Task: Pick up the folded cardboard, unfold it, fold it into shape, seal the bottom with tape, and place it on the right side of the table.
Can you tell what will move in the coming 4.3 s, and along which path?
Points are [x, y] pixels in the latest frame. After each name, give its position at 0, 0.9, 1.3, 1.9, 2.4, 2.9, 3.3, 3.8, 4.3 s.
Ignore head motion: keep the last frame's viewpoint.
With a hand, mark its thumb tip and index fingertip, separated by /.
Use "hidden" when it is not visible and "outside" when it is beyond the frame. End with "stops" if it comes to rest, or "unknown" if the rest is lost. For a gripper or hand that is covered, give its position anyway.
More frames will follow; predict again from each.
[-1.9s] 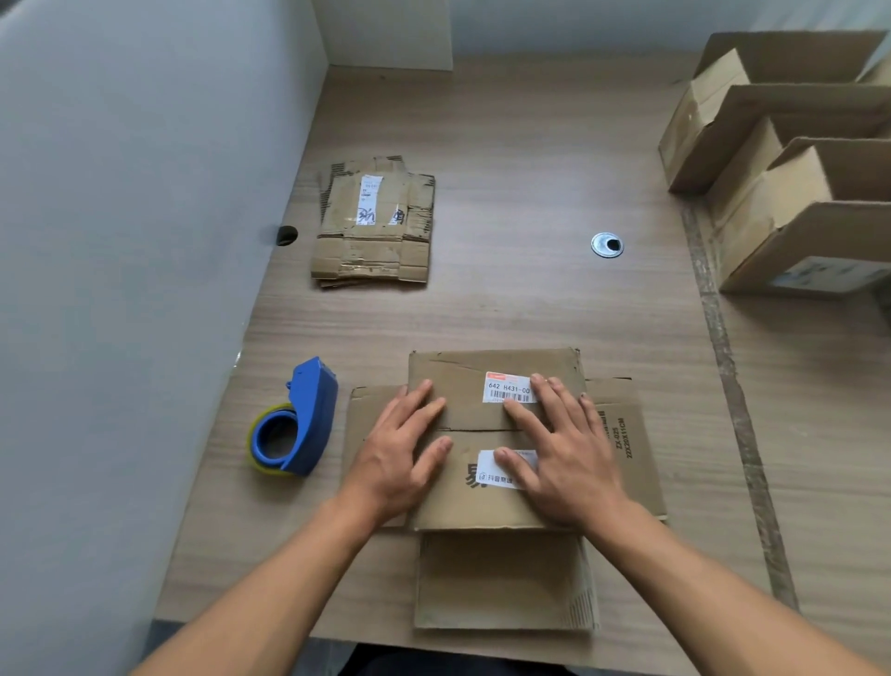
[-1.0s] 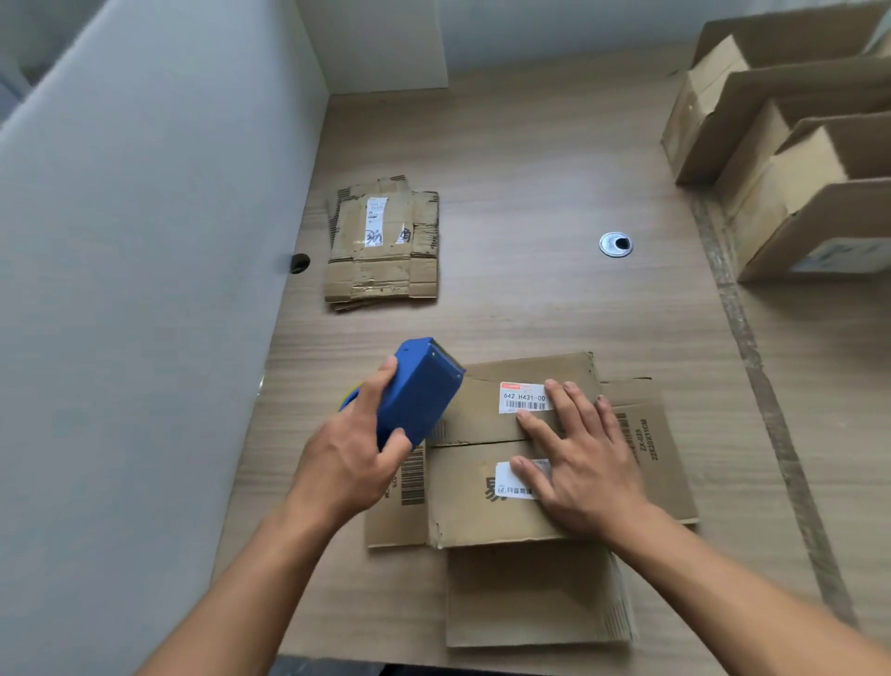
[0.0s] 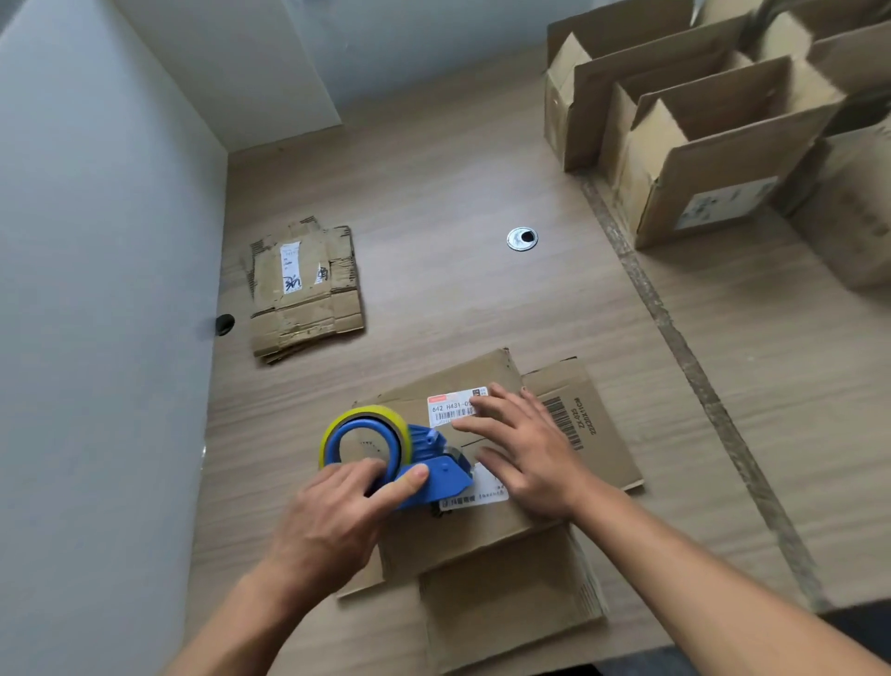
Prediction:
brown cardboard box with white labels: [466, 481] [469, 479] [469, 479] [469, 479] [469, 480] [465, 478] [451, 476] [429, 473] [418, 474]
blue tape dispenser with yellowish roll: [394, 460] [412, 454] [410, 455] [411, 454] [410, 454] [417, 467] [309, 492] [289, 499] [270, 507]
left hand: [386, 502]/[419, 463] [411, 501]/[429, 441] [409, 506]/[430, 440] [408, 509]/[430, 437] [412, 500]/[432, 434] [404, 476]/[427, 408] [309, 490]/[341, 444] [287, 491]/[326, 449] [270, 496]/[307, 466]
right hand: [477, 448]/[453, 416] [472, 437]/[468, 435] [596, 395]/[596, 409] [558, 412]/[567, 416] [538, 420]/[555, 397] [514, 411]/[522, 364] [495, 421]/[486, 382] [439, 487]/[446, 411] [441, 482]/[437, 426]

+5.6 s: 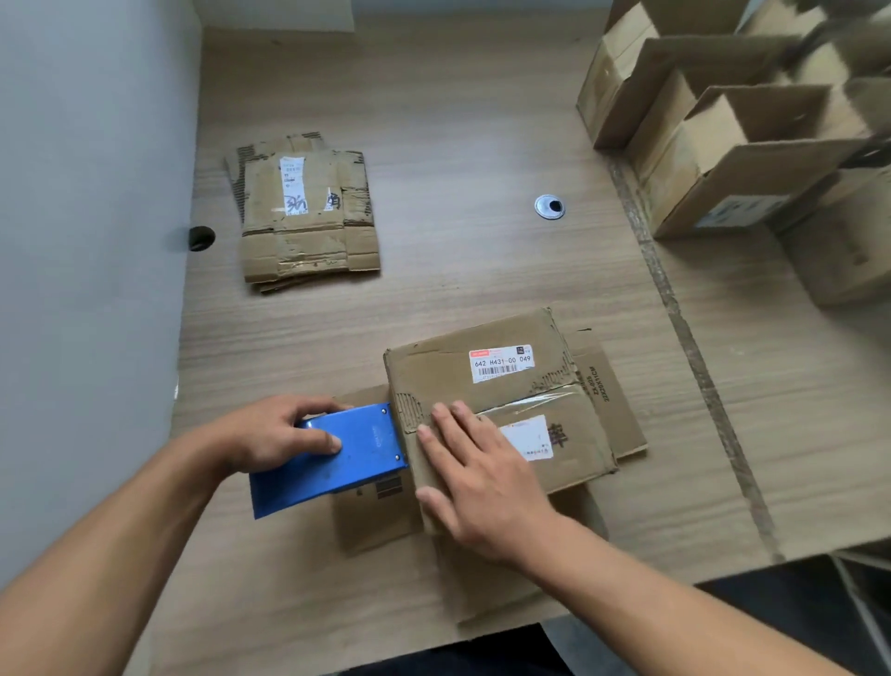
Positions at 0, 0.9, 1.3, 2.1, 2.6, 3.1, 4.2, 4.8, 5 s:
brown cardboard box with white labels: [497, 429] [481, 436] [471, 438] [513, 438] [491, 428] [482, 383] [488, 386] stops
blue tape dispenser with yellowish roll: [329, 459] [317, 468] [314, 479] [403, 473] [311, 460] [306, 488] [452, 464] [381, 503] [368, 498]
left hand: [336, 443]/[358, 426] [335, 449]/[339, 439] [334, 464]/[337, 446] [411, 442]/[395, 434] [316, 440]/[310, 396] [308, 522]/[305, 434] [440, 508]/[472, 427] [376, 500]/[417, 445] [381, 490]/[410, 435]
right hand: [429, 484]/[433, 435] [484, 428]/[511, 368] [487, 425]/[512, 366] [453, 456]/[445, 396] [462, 505]/[446, 412] [514, 428]/[462, 389] [509, 415]/[520, 426] [615, 427]/[628, 449] [597, 413]/[611, 436]

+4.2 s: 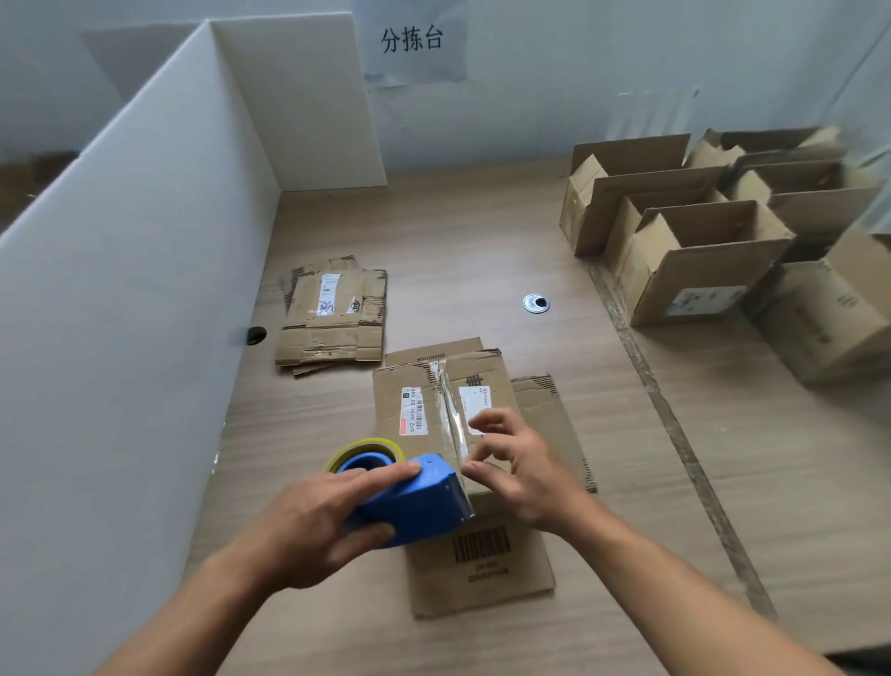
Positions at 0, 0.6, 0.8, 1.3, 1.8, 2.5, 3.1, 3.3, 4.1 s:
blue tape dispenser with yellowish roll: [401, 495] [351, 534] [340, 527] [296, 523] [301, 525] [315, 522] stops
left hand: [391, 533]/[417, 463] [348, 534]/[384, 486] [350, 521]/[380, 478] [305, 516]/[343, 472] [309, 514]/[345, 488] [331, 507]/[357, 491] stops
right hand: [463, 466]/[473, 476] [574, 489]/[584, 509] [558, 475]/[569, 495] [573, 464]/[583, 488] [561, 470]/[577, 493] [541, 481]/[542, 483] [535, 493]/[538, 494] [530, 493]/[541, 501] [525, 484]/[529, 499]

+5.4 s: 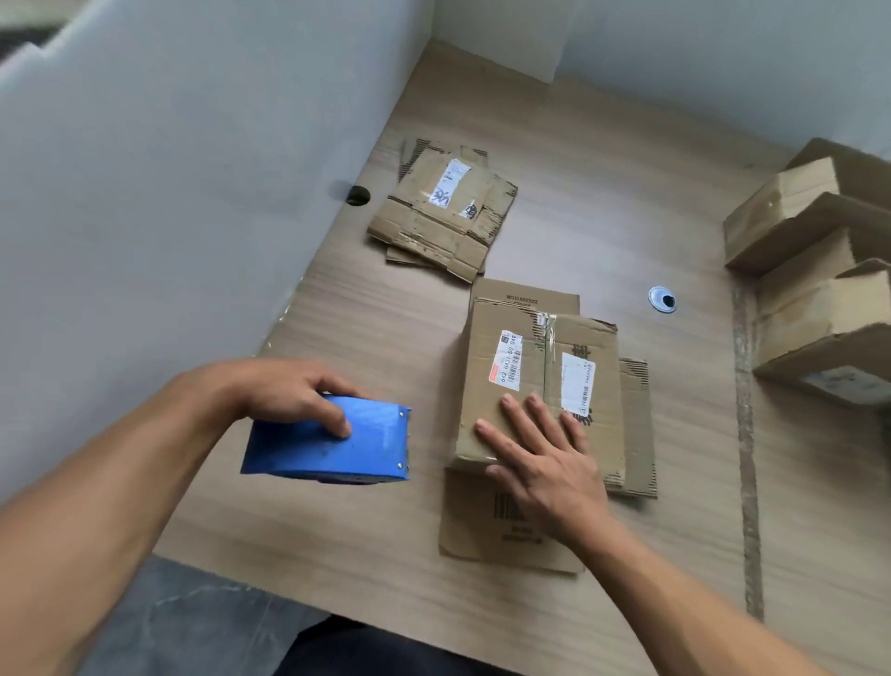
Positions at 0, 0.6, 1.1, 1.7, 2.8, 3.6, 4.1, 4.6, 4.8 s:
brown cardboard box with white labels: [540, 404] [534, 401] [530, 401] [532, 406] [538, 406] [539, 413] [576, 456] [618, 458] [620, 459]
blue tape dispenser with yellowish roll: [329, 440] [381, 450] [395, 465] [348, 416] [346, 421] [336, 420] [535, 558] stops
left hand: [346, 436]/[382, 423] [405, 440]/[419, 430] [431, 434]/[424, 418] [375, 447]/[375, 399] [466, 462]/[463, 376] [408, 413]/[417, 361] [526, 424]/[543, 360] [588, 433]/[605, 364] [600, 428]/[610, 371]
right hand: [492, 462]/[484, 416] [491, 465]/[481, 420] [468, 462]/[471, 421] [468, 465]/[469, 408] [485, 460]/[470, 423] [451, 421]/[503, 358] [595, 547]/[548, 492] [654, 531]/[655, 486] [618, 517]/[665, 482]

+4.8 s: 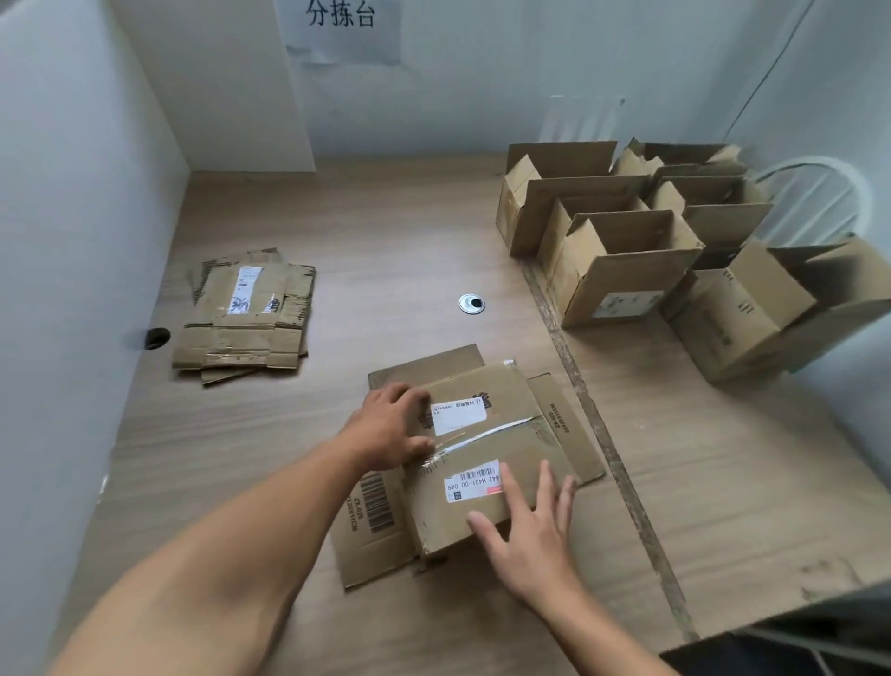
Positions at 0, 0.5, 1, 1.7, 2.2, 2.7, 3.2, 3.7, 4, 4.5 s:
brown cardboard box with white labels: [471, 457] [438, 437] [396, 449] stops
blue tape dispenser with yellowish roll: [235, 624] [235, 624] [205, 618] [158, 615] [188, 584] [344, 569] [299, 563] [276, 539] [275, 534] [275, 546]
left hand: [435, 442]/[428, 389] [403, 474]/[377, 438] outside/[217, 575] [240, 617]/[239, 536] [243, 591]/[261, 526] [286, 583]/[321, 492] [259, 546]/[299, 505] [261, 533]/[288, 508] [269, 523]/[288, 505] [279, 522]/[291, 501]
right hand: [470, 513]/[501, 459] [451, 484]/[451, 429] [403, 518]/[385, 460] [404, 506]/[388, 461] [328, 510]/[309, 449] [370, 501]/[387, 508] [511, 465]/[530, 483] [496, 475]/[519, 495] [485, 478]/[483, 505] [489, 482]/[488, 491]

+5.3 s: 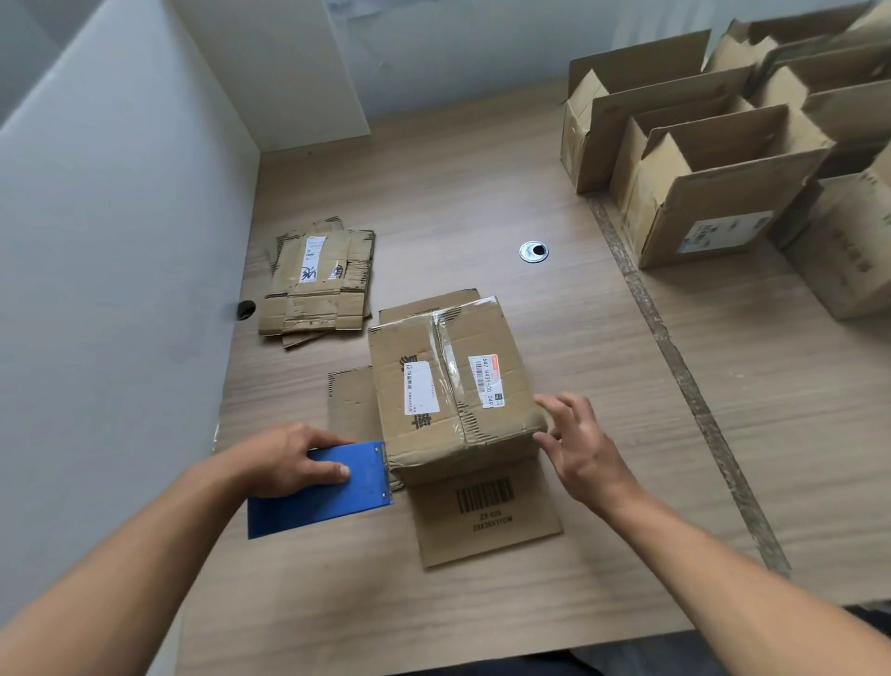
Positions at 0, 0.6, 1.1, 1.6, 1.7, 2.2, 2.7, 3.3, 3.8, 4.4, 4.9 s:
blue tape dispenser with yellowish roll: [319, 488] [336, 498] [327, 501] [314, 515] [331, 513] [363, 500] [354, 504] [264, 518] stops
left hand: [348, 465]/[359, 447] [343, 480]/[365, 451] [328, 487]/[351, 461] [319, 496]/[334, 482] [337, 491]/[348, 481] [371, 475]/[353, 479] [347, 480]/[339, 464] [330, 503]/[323, 469] [409, 476]/[385, 424] [437, 459]/[391, 412] [410, 454]/[384, 421]
right hand: [537, 437]/[537, 399] [432, 460]/[406, 429] [433, 459]/[410, 425] [434, 458]/[413, 425] [434, 459]/[412, 425] [428, 464]/[407, 428] [419, 470]/[399, 426] [408, 470]/[402, 425] [413, 446]/[405, 424] [498, 420]/[534, 366] [516, 442]/[528, 377]

